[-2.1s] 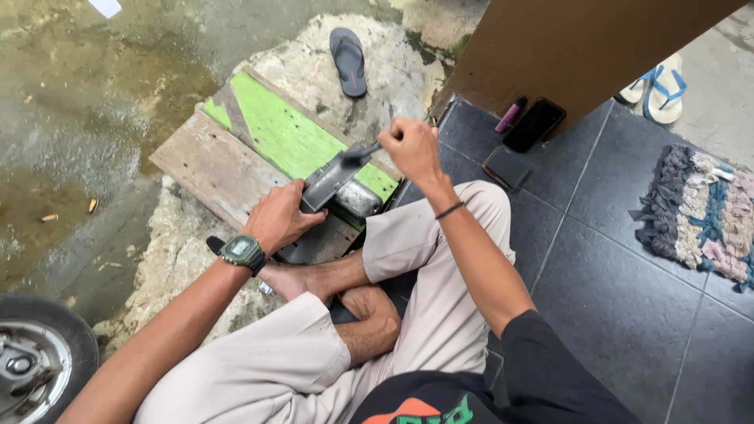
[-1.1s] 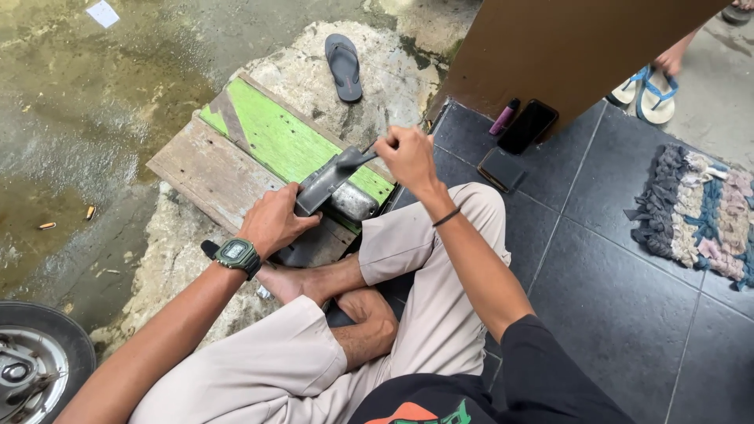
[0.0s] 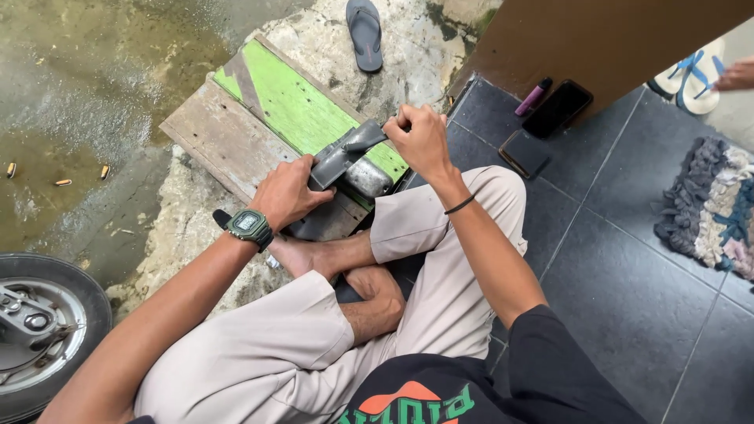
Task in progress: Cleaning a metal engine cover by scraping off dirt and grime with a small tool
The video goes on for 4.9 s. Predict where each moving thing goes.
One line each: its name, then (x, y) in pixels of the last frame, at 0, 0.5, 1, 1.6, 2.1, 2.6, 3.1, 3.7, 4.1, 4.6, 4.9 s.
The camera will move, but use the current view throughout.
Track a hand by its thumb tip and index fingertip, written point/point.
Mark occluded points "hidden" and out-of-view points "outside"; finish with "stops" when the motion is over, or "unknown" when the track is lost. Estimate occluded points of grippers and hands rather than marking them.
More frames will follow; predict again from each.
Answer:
small black brush: (373, 138) (396, 123) (378, 145) (371, 146) (347, 152) (360, 141) (351, 150) (358, 140) (352, 140) (344, 159) (340, 164)
right hand: (389, 123)/(403, 138) (414, 110)/(425, 125) (391, 127)/(405, 142) (386, 125)/(397, 137) (353, 129)/(365, 139) (370, 112)/(382, 124) (359, 119)/(370, 126) (367, 107)/(380, 118) (361, 106)/(374, 117) (351, 126)/(363, 136) (348, 137)/(359, 147)

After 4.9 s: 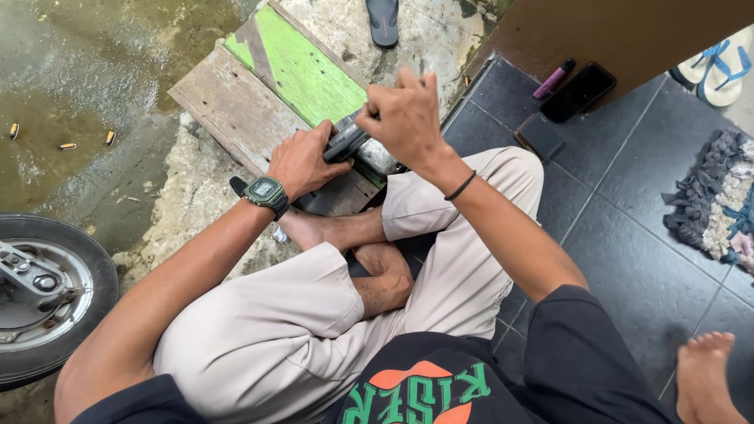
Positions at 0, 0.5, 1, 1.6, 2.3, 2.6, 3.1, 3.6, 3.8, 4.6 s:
small black brush: (355, 133) (374, 105) (356, 121) (393, 98) (385, 108) (392, 97) (385, 112) (404, 96) (384, 113) (402, 97)
right hand: (364, 105)/(375, 116) (390, 75)/(407, 89) (368, 87)/(381, 100) (411, 78)/(421, 95) (403, 82)/(410, 103) (412, 77)/(423, 95) (404, 92)/(413, 111) (424, 76)/(434, 93) (404, 90)/(415, 106) (422, 80)/(433, 94)

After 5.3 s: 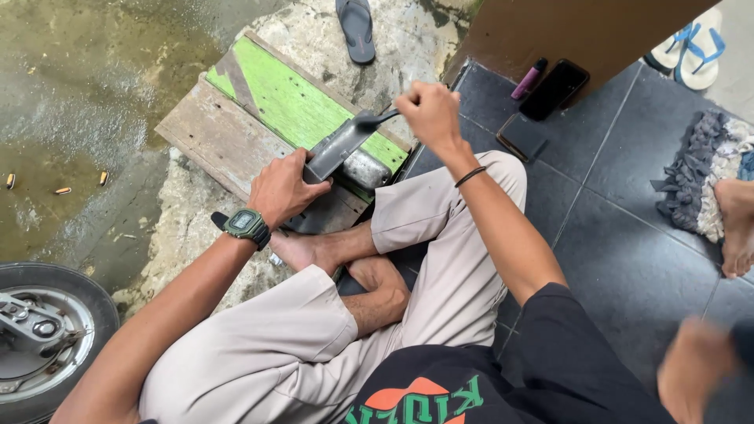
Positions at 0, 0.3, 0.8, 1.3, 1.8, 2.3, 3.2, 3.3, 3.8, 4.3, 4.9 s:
small black brush: (386, 117) (374, 130) (395, 107) (371, 116) (357, 124) (375, 112) (376, 121) (357, 135) (382, 120) (391, 120) (373, 156)
right hand: (401, 98)/(415, 114) (386, 111)/(401, 124) (411, 89)/(425, 105) (386, 90)/(398, 106) (367, 97)/(381, 109) (388, 86)/(403, 100) (388, 95)/(398, 115) (372, 114)/(386, 128) (398, 97)/(409, 113) (409, 102)/(423, 117) (386, 167)/(386, 160)

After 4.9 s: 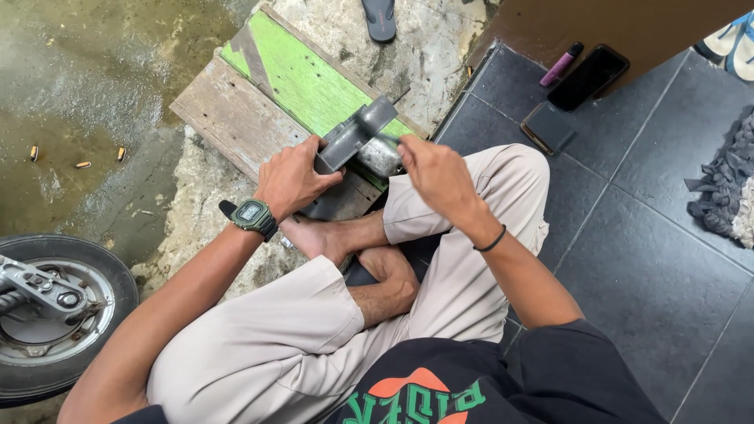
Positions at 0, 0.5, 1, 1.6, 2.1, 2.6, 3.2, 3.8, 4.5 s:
small black brush: (388, 139) (407, 121) (384, 140) (404, 114) (390, 126) (403, 117) (409, 112) (386, 131) (385, 130)
right hand: (400, 150)/(401, 143) (416, 133)/(416, 130) (393, 149)/(393, 146) (412, 123)/(413, 121) (402, 134)/(396, 124) (412, 131)/(409, 123) (419, 122)/(418, 116) (401, 139)/(390, 128) (402, 138)/(402, 133)

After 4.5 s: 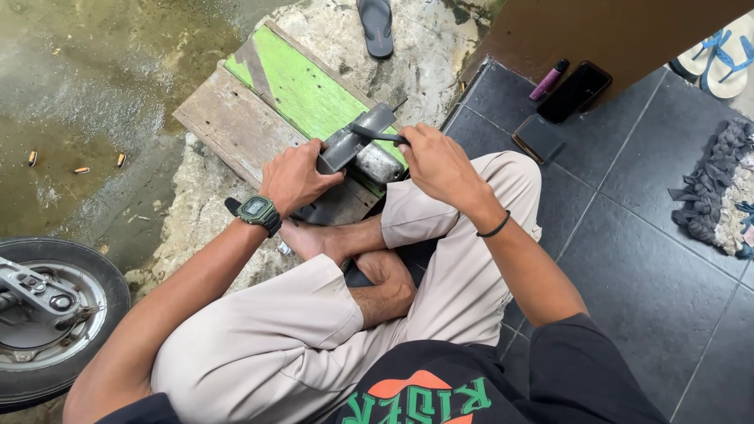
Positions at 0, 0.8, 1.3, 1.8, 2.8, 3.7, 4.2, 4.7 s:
small black brush: (386, 137) (383, 118) (370, 143) (395, 123) (389, 121) (379, 144) (399, 122) (373, 138)
right hand: (402, 145)/(403, 140) (387, 121)/(400, 132) (372, 147)/(386, 155) (392, 127)/(405, 136) (384, 126)/(400, 137) (380, 149)/(393, 156) (394, 125)/(407, 132) (371, 142)/(385, 147)

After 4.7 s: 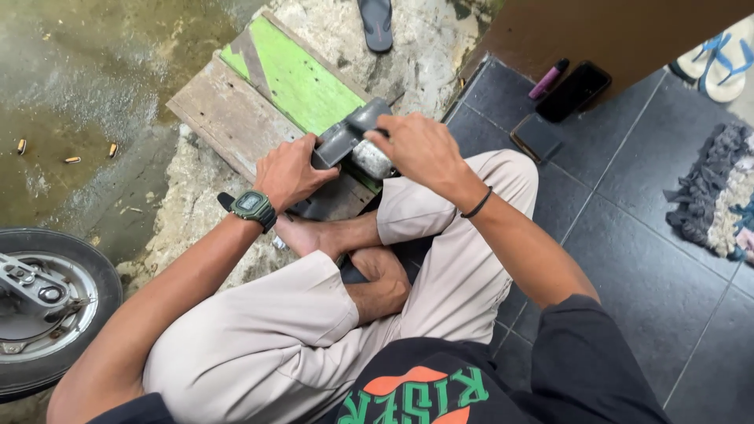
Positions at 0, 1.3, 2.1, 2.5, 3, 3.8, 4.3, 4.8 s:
small black brush: (372, 130) (379, 107) (383, 99) (392, 96) (391, 99) (364, 108) (369, 107) (362, 115)
right hand: (370, 134)/(384, 139) (382, 111)/(405, 122) (390, 106)/(409, 108) (398, 96)/(412, 97) (379, 85)/(400, 105) (355, 101)/(373, 102) (363, 95)/(377, 101) (349, 109)/(364, 110)

